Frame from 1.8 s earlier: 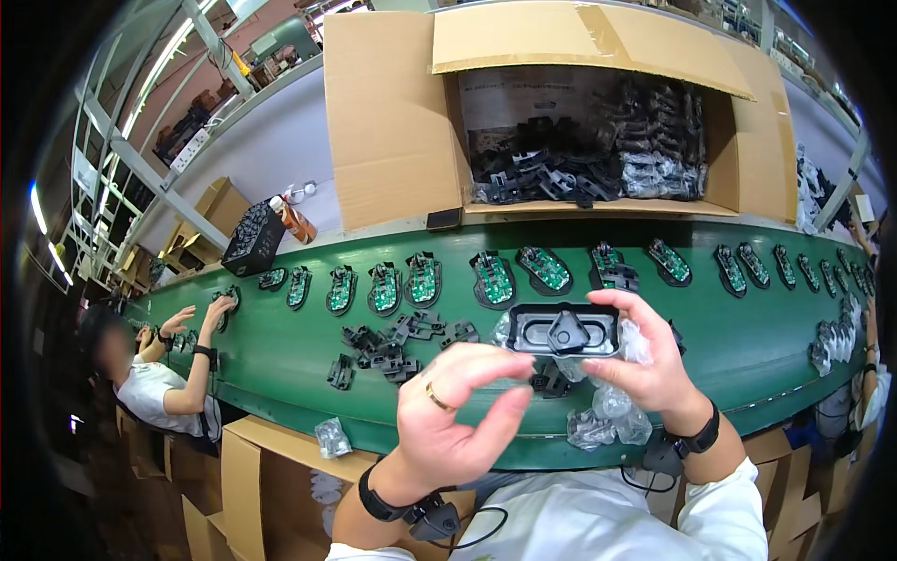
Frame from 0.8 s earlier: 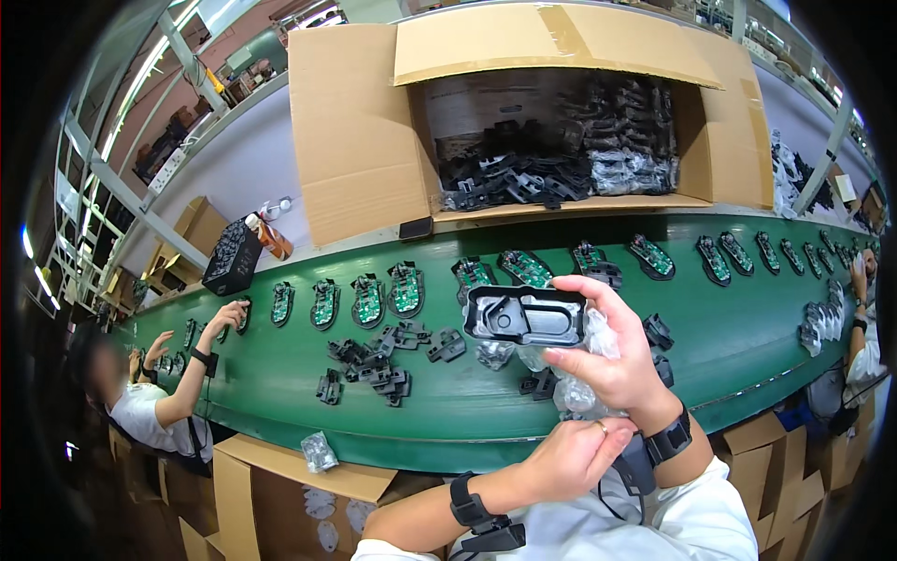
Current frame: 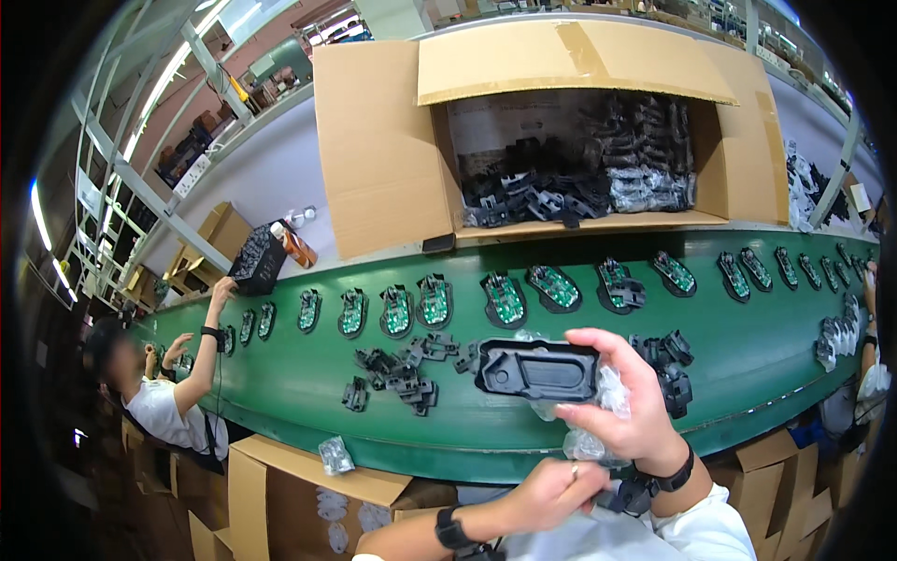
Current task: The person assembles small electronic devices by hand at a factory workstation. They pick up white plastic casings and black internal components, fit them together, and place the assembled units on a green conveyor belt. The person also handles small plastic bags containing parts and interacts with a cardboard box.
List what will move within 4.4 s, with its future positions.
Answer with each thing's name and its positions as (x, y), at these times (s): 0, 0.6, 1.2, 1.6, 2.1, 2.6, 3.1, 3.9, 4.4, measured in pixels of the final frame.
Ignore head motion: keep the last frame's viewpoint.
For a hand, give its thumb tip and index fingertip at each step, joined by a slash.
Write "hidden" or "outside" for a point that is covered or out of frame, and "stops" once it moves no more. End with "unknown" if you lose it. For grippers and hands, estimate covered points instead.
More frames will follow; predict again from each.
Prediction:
black oblong plastic case: (537, 370) (537, 364) (566, 364) (561, 384) (471, 331) (406, 291) (362, 264) stops
bunch of crumpled empty plastic bags: (600, 414) (593, 415) (614, 415) (601, 424) (703, 447) (657, 449) (613, 449) (541, 433) (512, 438)
small clear bag of black parts: (603, 436) (603, 436) (603, 436) (603, 436) (603, 436) (606, 438) (598, 393) (485, 403) (461, 396)
left hand: (599, 473)/(604, 493) (561, 513)/(583, 502) (573, 416)/(599, 362) (563, 417)/(576, 368) (401, 256)/(386, 248) (395, 258)/(382, 247) (571, 418)/(581, 371) (467, 396)/(481, 377) (441, 377)/(444, 366)
right hand: (562, 415)/(569, 337) (557, 402)/(567, 329) (581, 406)/(592, 335) (569, 415)/(575, 342) (710, 424)/(711, 433) (594, 473)/(605, 429) (603, 411)/(598, 397) (508, 409)/(505, 391) (488, 418)/(489, 380)

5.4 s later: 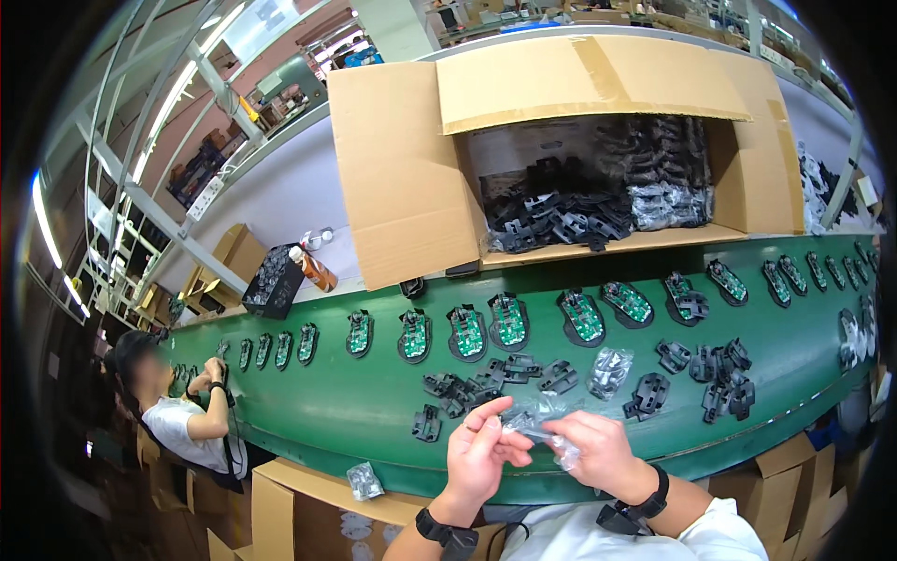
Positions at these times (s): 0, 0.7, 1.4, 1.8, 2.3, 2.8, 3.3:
bunch of crumpled empty plastic bags: (569, 453) (591, 450) (663, 449) (627, 443) hidden hidden hidden
small clear bag of black parts: (530, 425) (582, 407) hidden hidden hidden hidden hidden
small clear bag of black parts: (610, 372) (604, 369) (598, 366) (602, 390) (546, 404) (552, 381) (549, 414)
left hand: (494, 416)/(508, 396) (561, 392)/(569, 365) (588, 377)/(584, 378) (596, 384)/(594, 387) (551, 421)/(538, 418) (563, 409)/(551, 379) (533, 396)/(530, 380)
right hand: (549, 445)/(551, 427) (589, 403)/(594, 388) (649, 428)/(658, 429) (614, 403)/(618, 371) (576, 381)/(572, 370) (596, 369)/(590, 361) (569, 390)/(564, 366)

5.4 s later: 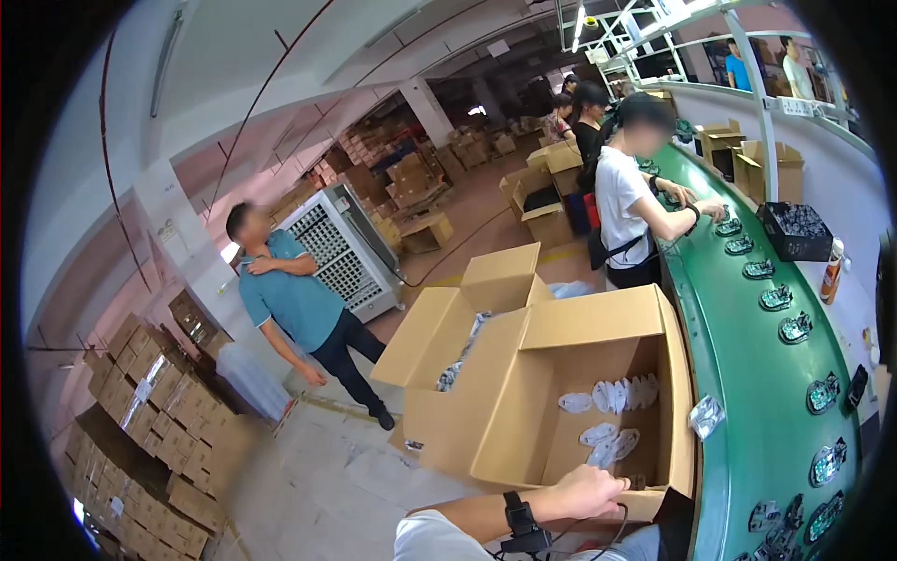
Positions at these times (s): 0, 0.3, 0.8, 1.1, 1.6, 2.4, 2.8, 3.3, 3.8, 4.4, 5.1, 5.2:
bunch of crumpled empty plastic bags: hidden hidden hidden hidden (717, 480) outside outside (726, 510) (737, 466) (751, 468) (690, 426) (690, 421)
small clear bag of black parts: (706, 417) (706, 417) (706, 417) (706, 417) (706, 417) (706, 417) (706, 417) (706, 417) (706, 417) (706, 417) (726, 392) (726, 385)
large pile of black plastic components: (779, 530) (779, 530) (779, 530) (779, 530) (779, 530) (779, 530) outside (781, 491) (787, 449) (796, 436) (777, 429) (779, 424)
left hand: (616, 515)/(613, 495) (619, 514)/(618, 493) (666, 537)/(691, 508) unknown

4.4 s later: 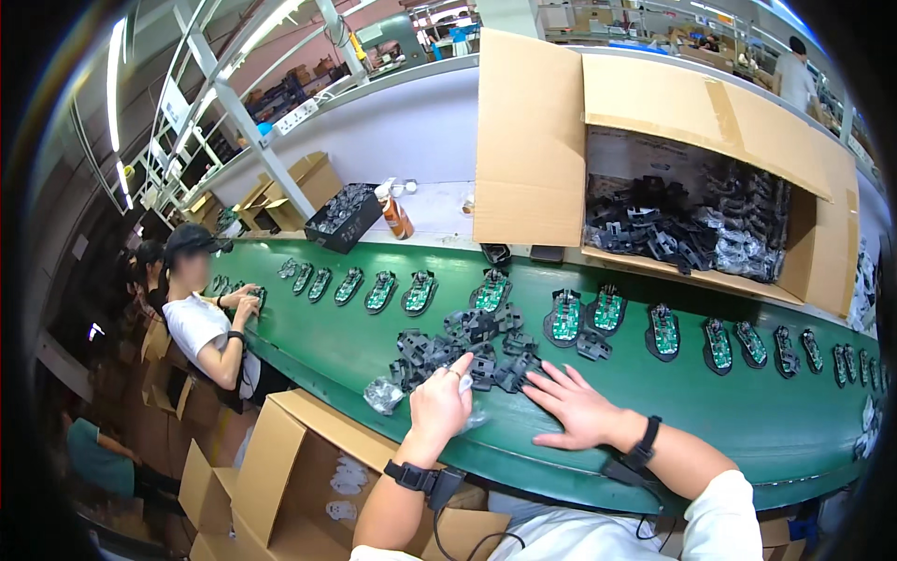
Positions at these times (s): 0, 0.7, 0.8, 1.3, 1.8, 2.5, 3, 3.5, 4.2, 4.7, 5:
bunch of crumpled empty plastic bags: (469, 404) (398, 444) (395, 440) (476, 403) (472, 413) (465, 417) (485, 390) (483, 390) (490, 383) (542, 391) (551, 390)
small clear bag of black parts: (383, 396) (384, 398) (380, 394) (472, 350) (502, 356) (498, 369) (516, 328) (522, 333) (547, 333) (543, 336) (556, 339)
large pile of black plastic components: (467, 351) (450, 367) (444, 367) (472, 370) stops
left hand: (459, 390)/(463, 359) (387, 414)/(380, 400) (380, 404)/(374, 396) (465, 357)/(472, 364) (470, 377)/(472, 375) (465, 371)/(471, 367) (471, 340)/(479, 336) (467, 339)/(483, 338) (503, 378)/(486, 352) (548, 389)/(550, 367) (550, 388)/(557, 368)
right hand: (539, 439)/(531, 389) (504, 416)/(503, 357) (507, 426)/(500, 373) (486, 375)/(489, 341) (540, 338)/(527, 345) (522, 337)/(517, 339) (544, 307)/(545, 298) (559, 348)/(553, 341) (561, 323)/(559, 329) (547, 354)/(537, 360) (558, 353)/(550, 356)

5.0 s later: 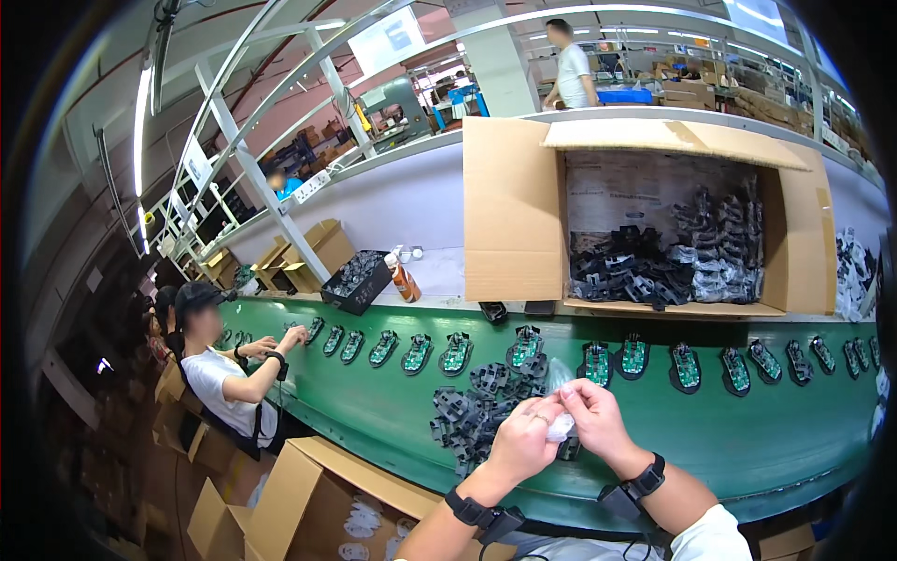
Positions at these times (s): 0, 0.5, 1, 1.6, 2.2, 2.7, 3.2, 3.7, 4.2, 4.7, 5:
bunch of crumpled empty plastic bags: (558, 426) (550, 415) (528, 394) (540, 399) (555, 395) (553, 394) (567, 390) (565, 392) (521, 515) outside hidden
left hand: (557, 425)/(563, 406) (554, 418)/(553, 386) (527, 383)/(521, 358) (536, 403)/(548, 374) (559, 417)/(562, 401) (555, 412)/(561, 392) (542, 401)/(534, 382) (560, 402)/(547, 402) (504, 537)/(513, 516) outside outside
right hand: (563, 392)/(556, 396) (561, 412)/(557, 398) (546, 432)/(541, 419) (556, 424)/(558, 396) (563, 410)/(571, 399) (561, 404)/(561, 401) (573, 396)/(584, 401) (571, 400)/(584, 406) (561, 536)/(525, 526) (549, 491)/(545, 493) (564, 467)/(562, 468)

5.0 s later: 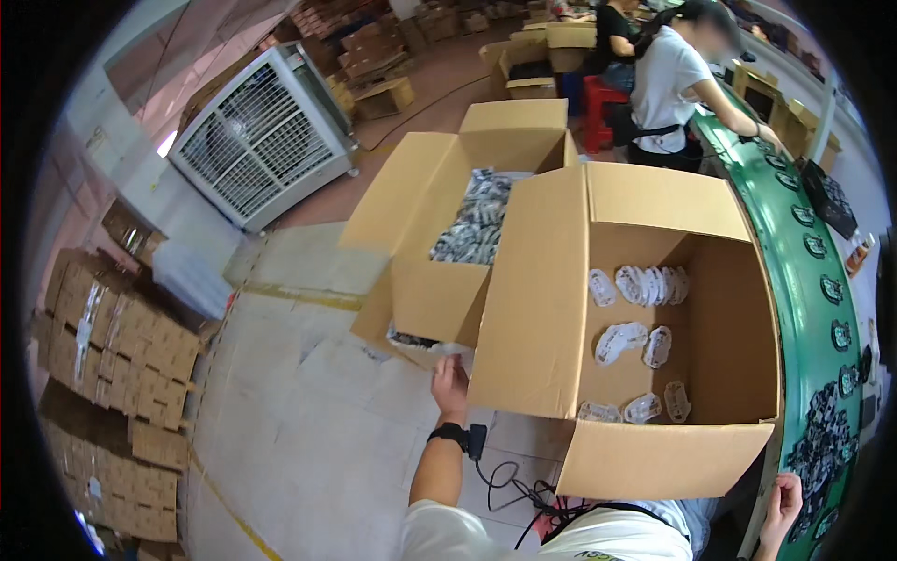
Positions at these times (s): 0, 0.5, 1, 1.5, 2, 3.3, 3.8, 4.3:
large pile of black plastic components: (819, 452) (819, 452) (819, 452) (810, 484) (811, 482) (823, 459) stops
stack of white plastic casings: hidden hidden hidden hidden hidden (661, 326) (790, 526) (797, 512)
left hand: (463, 363)/(460, 358) (507, 341)/(502, 335) (573, 277)/(572, 265) (377, 315)/(372, 310) (663, 380)/(661, 348) (660, 318)/(665, 313) (785, 532)/(815, 508) (791, 515)/(811, 499)
right hand: (779, 487)/(779, 485) (776, 500)/(777, 499) (744, 518)/(747, 514) (765, 557)/(808, 534) (763, 543)/(804, 519) (786, 548)/(798, 539) (766, 553)/(789, 544) unknown

